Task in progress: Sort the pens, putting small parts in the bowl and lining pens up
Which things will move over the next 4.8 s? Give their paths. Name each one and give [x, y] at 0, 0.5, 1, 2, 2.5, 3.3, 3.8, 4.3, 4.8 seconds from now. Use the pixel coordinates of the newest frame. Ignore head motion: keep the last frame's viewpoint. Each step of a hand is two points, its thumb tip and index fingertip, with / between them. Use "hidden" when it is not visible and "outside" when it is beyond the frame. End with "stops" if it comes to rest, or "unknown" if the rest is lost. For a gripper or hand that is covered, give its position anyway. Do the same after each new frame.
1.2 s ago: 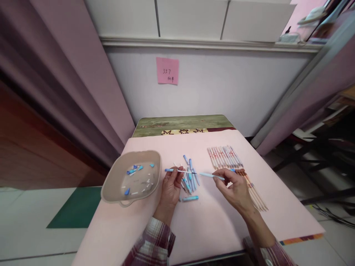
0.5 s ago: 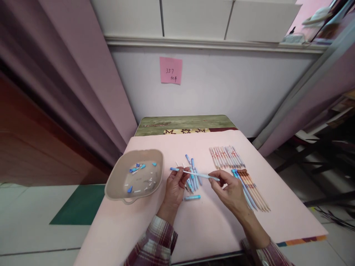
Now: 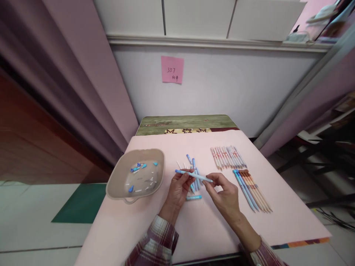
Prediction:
light blue pen barrel: [199, 177] [195, 176] [198, 179] [194, 181] [198, 177] [210, 175] [220, 189] [222, 191] [221, 195]
small blue pen cap: [131, 189] [131, 189] [131, 189] [131, 189] [131, 189] [167, 185] [195, 182] [196, 184] [196, 189]
left hand: [188, 174]/[188, 172] [191, 175]/[191, 173] [191, 175]/[191, 174] [194, 177]/[195, 180] [190, 176]/[186, 170] [135, 178]/[137, 175] [196, 184]/[194, 179] [198, 186]/[196, 179] [198, 191]/[199, 185]
right hand: [207, 182]/[208, 179] [205, 182]/[206, 181] [202, 183]/[205, 182] [198, 187]/[203, 196] [204, 186]/[203, 188] [216, 186]/[213, 185] [230, 195]/[225, 189] [230, 196]/[226, 191] [230, 199]/[224, 195]

